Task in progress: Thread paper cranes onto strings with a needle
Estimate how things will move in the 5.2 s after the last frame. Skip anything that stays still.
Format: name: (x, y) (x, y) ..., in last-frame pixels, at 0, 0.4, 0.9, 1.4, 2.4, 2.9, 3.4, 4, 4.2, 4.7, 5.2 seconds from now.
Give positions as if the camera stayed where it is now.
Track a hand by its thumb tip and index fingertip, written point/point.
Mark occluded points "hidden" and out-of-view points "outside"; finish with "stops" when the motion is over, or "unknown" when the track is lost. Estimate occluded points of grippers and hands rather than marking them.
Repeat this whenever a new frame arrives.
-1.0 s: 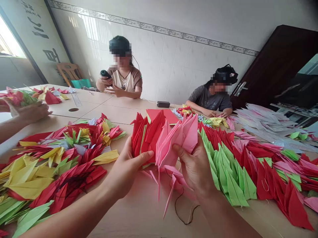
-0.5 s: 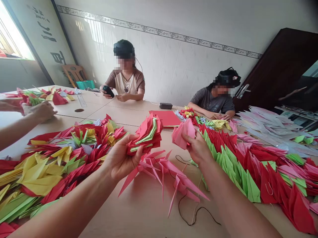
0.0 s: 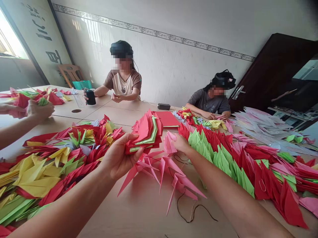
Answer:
bunch of mostly red paper cranes: (145, 133) (158, 136) (175, 149) (174, 148) (178, 146) (177, 152) (170, 151) (154, 146) (152, 145) (176, 131) (196, 122)
small bunch of red paper cranes: hidden hidden hidden hidden hidden hidden hidden hidden hidden (137, 130) (147, 136)
left hand: (138, 137)/(139, 133) (163, 155)/(154, 131) (168, 160)/(170, 138) (153, 150)/(156, 144) (158, 158)/(172, 147) (161, 167)/(166, 154) (164, 168)/(167, 162) (134, 146)/(145, 133) (131, 139)/(139, 124) (137, 140)/(133, 119) (145, 130)/(144, 130)
right hand: (168, 134)/(169, 131) (166, 148)/(162, 134) (180, 158)/(173, 148) (187, 155)/(179, 149) (181, 153)/(175, 161) unknown

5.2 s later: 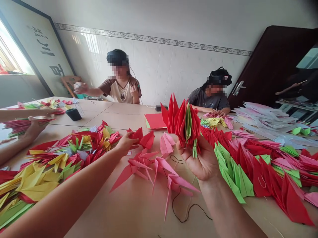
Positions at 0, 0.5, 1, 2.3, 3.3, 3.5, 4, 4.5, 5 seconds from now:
bunch of mostly red paper cranes: (181, 122) (181, 121) (162, 136) (158, 145) (141, 153) (141, 152) (143, 143) (125, 132) (112, 124)
small bunch of red paper cranes: (141, 138) (139, 138) (128, 142) stops
green folded paper crane: hidden hidden hidden hidden (155, 143) (156, 146) (173, 144) (159, 144) (170, 149)
green folded paper crane: hidden hidden hidden hidden (160, 177) (160, 177) (152, 157) (125, 226) (124, 219)
left hand: (139, 133)/(139, 133) (135, 133)/(133, 132) (154, 132)/(162, 135) (137, 148)/(132, 126) (148, 149)/(150, 151) (146, 148)/(147, 142) (134, 143)/(141, 139) (120, 135)/(122, 131) (105, 126)/(111, 120)
right hand: (190, 129)/(195, 130) (192, 128)/(194, 128) (175, 140)/(177, 129) (164, 143)/(166, 138) (143, 173)/(152, 139) (161, 150)/(165, 135) (175, 141)/(175, 136) (170, 144)/(173, 151) outside

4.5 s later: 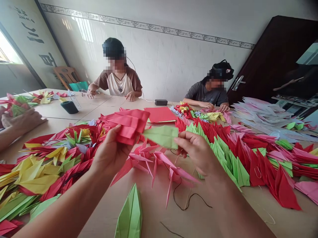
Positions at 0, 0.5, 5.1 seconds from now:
bunch of mostly red paper cranes: (127, 124) (112, 116) hidden
green folded paper crane: (161, 136) (179, 146) (179, 146)
green folded paper crane: (130, 215) (127, 209) hidden
left hand: (121, 128)/(123, 123) (106, 118)/(111, 112) unknown
right hand: (173, 137)/(175, 143) outside/(113, 235) outside/(2, 112)

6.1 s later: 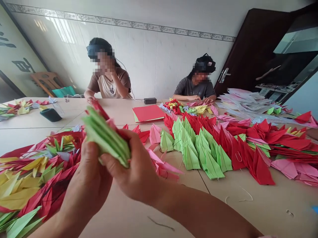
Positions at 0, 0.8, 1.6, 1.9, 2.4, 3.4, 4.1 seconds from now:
bunch of mostly red paper cranes: (99, 110) (125, 119) (122, 122) (123, 120) (119, 131) (131, 125) (145, 132)
bunch of green paper cranes: (107, 138) (142, 130) (143, 131) (142, 133) (151, 128) hidden hidden
bunch of pink paper cranes: (112, 126) (124, 131) (125, 131) (126, 130) (128, 140) (136, 145) (134, 138)
right hand: (96, 159)/(113, 130) (142, 133)/(146, 120) (145, 135)/(145, 128) (148, 134)/(146, 135) (157, 126)/(156, 126) (149, 134)/(149, 127) (149, 128)/(148, 122)

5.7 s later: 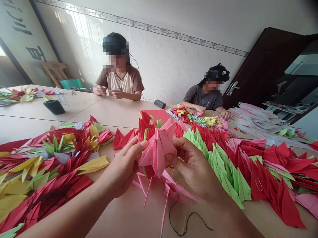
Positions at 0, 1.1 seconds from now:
bunch of mostly red paper cranes: (146, 129) (132, 132)
bunch of pink paper cranes: (159, 149) (191, 124)
left hand: (149, 141)/(147, 143) (129, 127)/(127, 126)
right hand: (166, 153)/(166, 151) (192, 131)/(195, 128)

